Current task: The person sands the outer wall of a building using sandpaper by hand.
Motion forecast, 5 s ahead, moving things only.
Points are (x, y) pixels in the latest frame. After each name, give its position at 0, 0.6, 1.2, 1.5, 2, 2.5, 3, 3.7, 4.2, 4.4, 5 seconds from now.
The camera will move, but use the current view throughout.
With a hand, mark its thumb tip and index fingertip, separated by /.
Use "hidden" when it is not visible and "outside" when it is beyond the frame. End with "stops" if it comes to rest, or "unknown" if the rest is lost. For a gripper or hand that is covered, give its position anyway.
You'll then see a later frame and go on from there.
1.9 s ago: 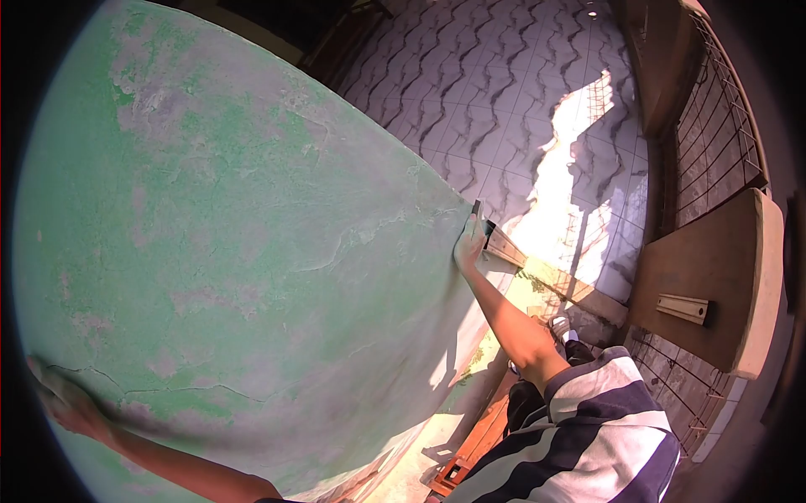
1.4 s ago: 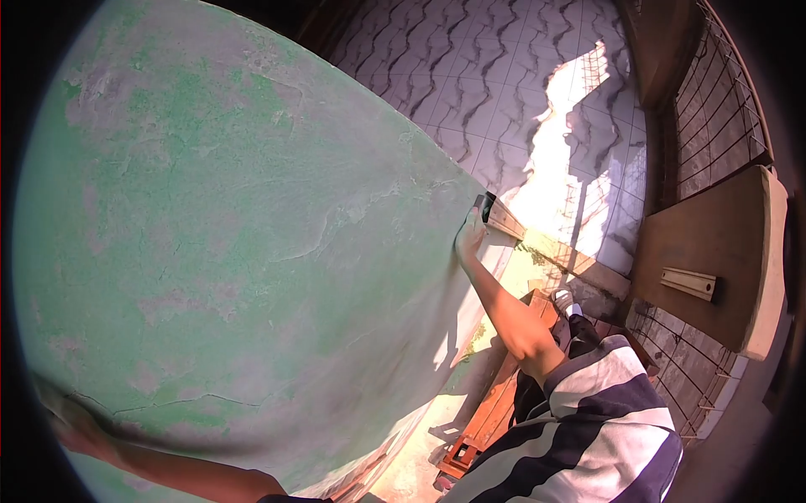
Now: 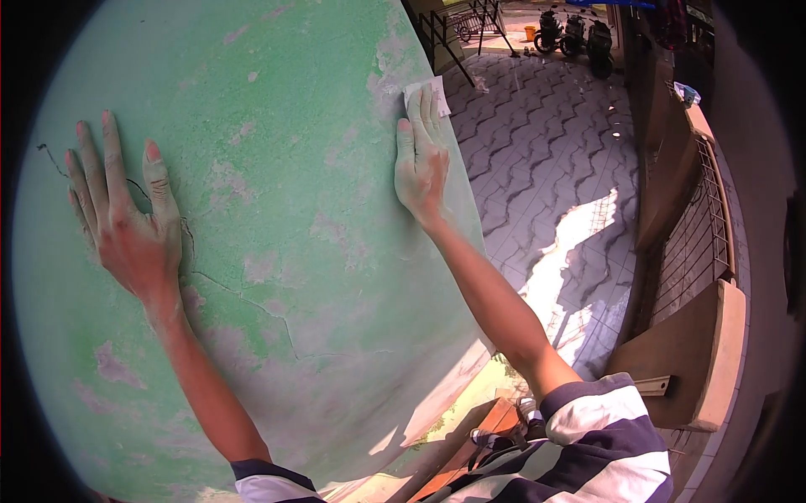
folded sheet of sandpaper: (427, 99) (406, 85) (380, 69) (394, 84) outside outside outside (403, 81) outside outside (406, 21)
left hand: (154, 145)/(114, 106) (403, 191)/(427, 144) (380, 96)/(391, 49) (397, 118)/(408, 74) outside outside outside (389, 107)/(409, 76) outside outside (408, 42)/(417, 19)
right hand: (402, 125)/(419, 91) (409, 192)/(399, 187) (438, 99)/(429, 90) (442, 101)/(429, 97) (444, 106)/(434, 100) stops

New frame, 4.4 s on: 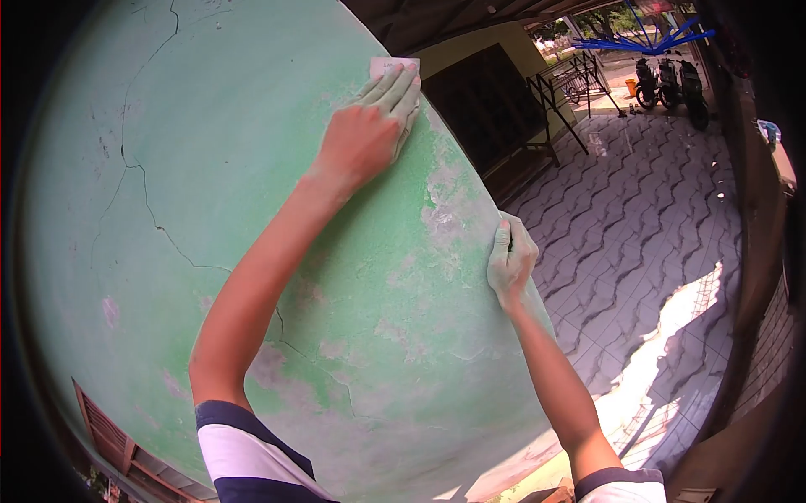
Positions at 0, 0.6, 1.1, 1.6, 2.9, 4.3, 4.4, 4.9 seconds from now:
folded sheet of sandpaper: (395, 82) (454, 145) (408, 87) (336, 23) (353, 71) (299, 68) (287, 64) (348, 118)
left hand: (412, 109)/(415, 80) (457, 168)/(465, 139) (417, 114)/(422, 81) (347, 38)/(352, 12) (367, 91)/(373, 60) (323, 82)/(320, 49) (312, 75)/(307, 44) (346, 163)/(350, 136)
right hand: (506, 222)/(501, 214) (505, 222)/(498, 216) (504, 223)/(498, 215) (505, 223)/(500, 215) (505, 222)/(501, 217) (505, 220)/(499, 216) (508, 216)/(499, 213) (357, 197)/(371, 128)

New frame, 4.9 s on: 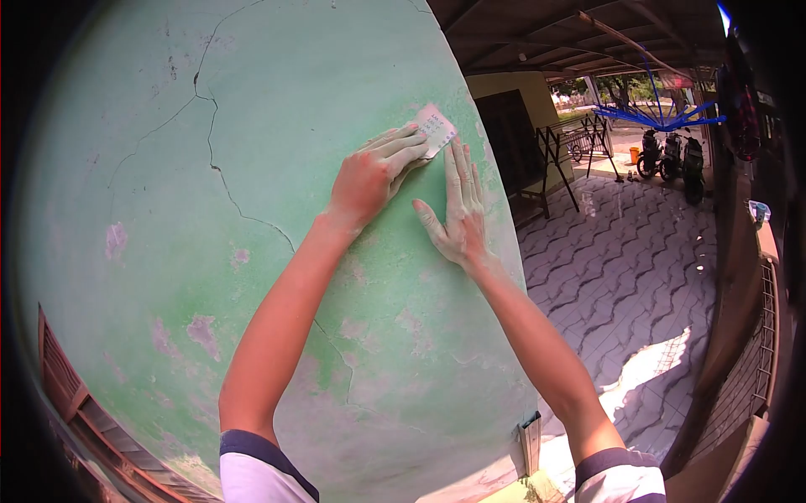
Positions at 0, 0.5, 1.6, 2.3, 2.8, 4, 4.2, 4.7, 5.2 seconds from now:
folded sheet of sandpaper: (431, 132) (391, 119) (401, 132) (405, 51) (429, 114) (423, 150) (421, 157) (458, 183) (471, 207)
left hand: (417, 168)/(428, 147) (377, 142)/(384, 103) (243, 132)/(221, 113) (274, 143)/(251, 119) (324, 158)/(308, 125) (322, 163)/(308, 131) (333, 163)/(321, 129) (331, 162)/(322, 133) (322, 160)/(316, 130)
right hand: (420, 198)/(451, 147) (380, 149)/(400, 101) (398, 145)/(394, 115) (400, 66)/(412, 49) (420, 128)/(426, 97) (392, 65)/(401, 47) (412, 169)/(415, 133) (449, 194)/(446, 162) (462, 219)/(463, 188)

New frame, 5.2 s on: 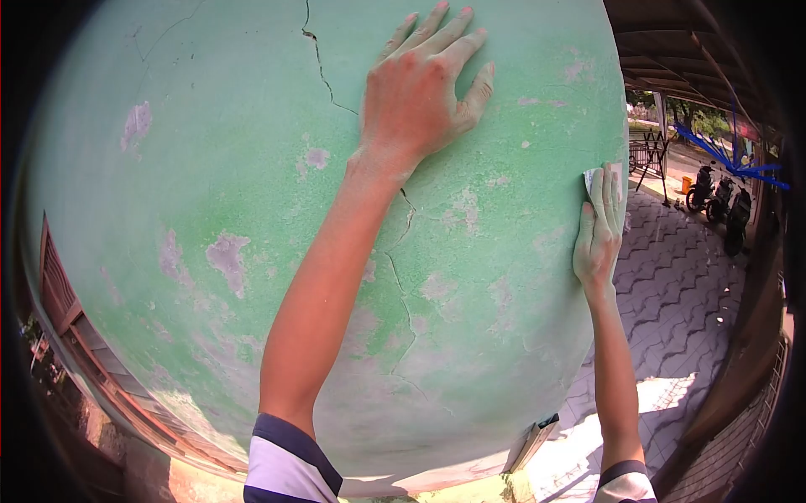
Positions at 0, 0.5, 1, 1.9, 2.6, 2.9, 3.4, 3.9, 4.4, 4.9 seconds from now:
folded sheet of sandpaper: (602, 184) (574, 186) (538, 133) (447, 1) (435, 11) outside (450, 59) (466, 90) (546, 98) (585, 142)
left hand: (475, 65)/(471, 30) (466, 61)/(451, 17) (326, 150)/(284, 101) (334, 182)/(298, 130) unknown
right hand: (588, 193)/(598, 160) (559, 200)/(564, 163) (529, 156)/(526, 112) (430, 13)/outside (415, 43)/(402, 9) (411, 17)/outside (427, 100)/(417, 64) (452, 130)/(439, 98) (526, 126)/(524, 91) (570, 164)/(573, 132)

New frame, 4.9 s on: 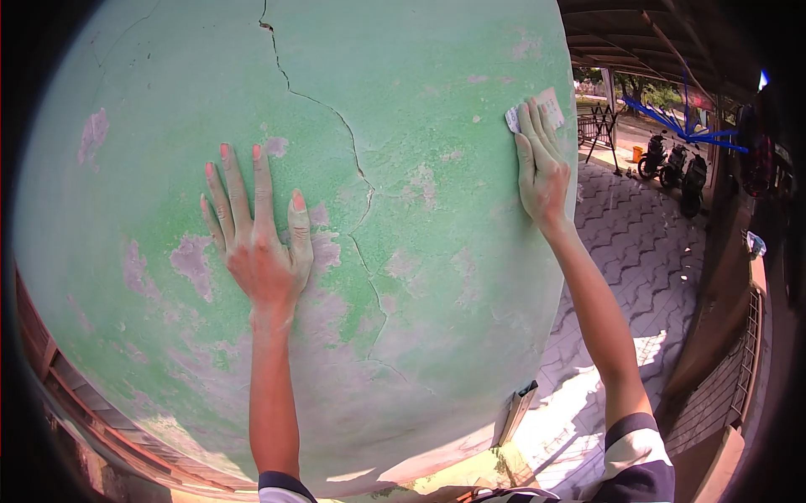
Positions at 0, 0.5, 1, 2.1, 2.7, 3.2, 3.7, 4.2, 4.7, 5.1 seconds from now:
folded sheet of sandpaper: (534, 114) (543, 197) (428, 102) (453, 132) (428, 153) (380, 94) (376, 32) hidden hidden hidden
right hand: (521, 136)/(522, 106) (531, 215)/(533, 188) (448, 141)/(438, 136) (487, 10)/(502, 25) (501, 16)/(509, 22) (501, 16)/(507, 21) (499, 19)/(506, 26) (500, 19)/(508, 31) stops

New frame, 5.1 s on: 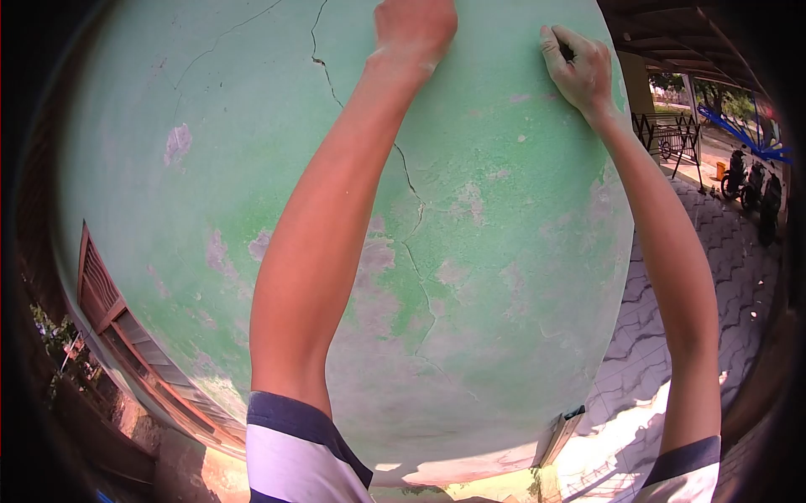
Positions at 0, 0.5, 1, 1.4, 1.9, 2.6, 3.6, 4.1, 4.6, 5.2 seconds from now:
folded sheet of sandpaper: hidden outside outside outside outside (405, 58) (373, 93) (339, 152) (431, 192) (392, 292)
left hand: (436, 33)/(432, 17) (416, 6)/outside (459, 14)/outside outside outside (420, 97)/(422, 52) (319, 288)/(297, 258) (296, 333)/(278, 312) (273, 362)/(259, 344) (274, 368)/(268, 349)
right hand: (541, 29)/(550, 39) (540, 31)/(550, 45) (542, 32)/(551, 47) (544, 32)/(557, 49) (545, 30)/(560, 50) (548, 28)/(562, 49) (364, 113)/(353, 76) (330, 174)/(340, 137) (415, 213)/(438, 180) (386, 309)/(397, 277)

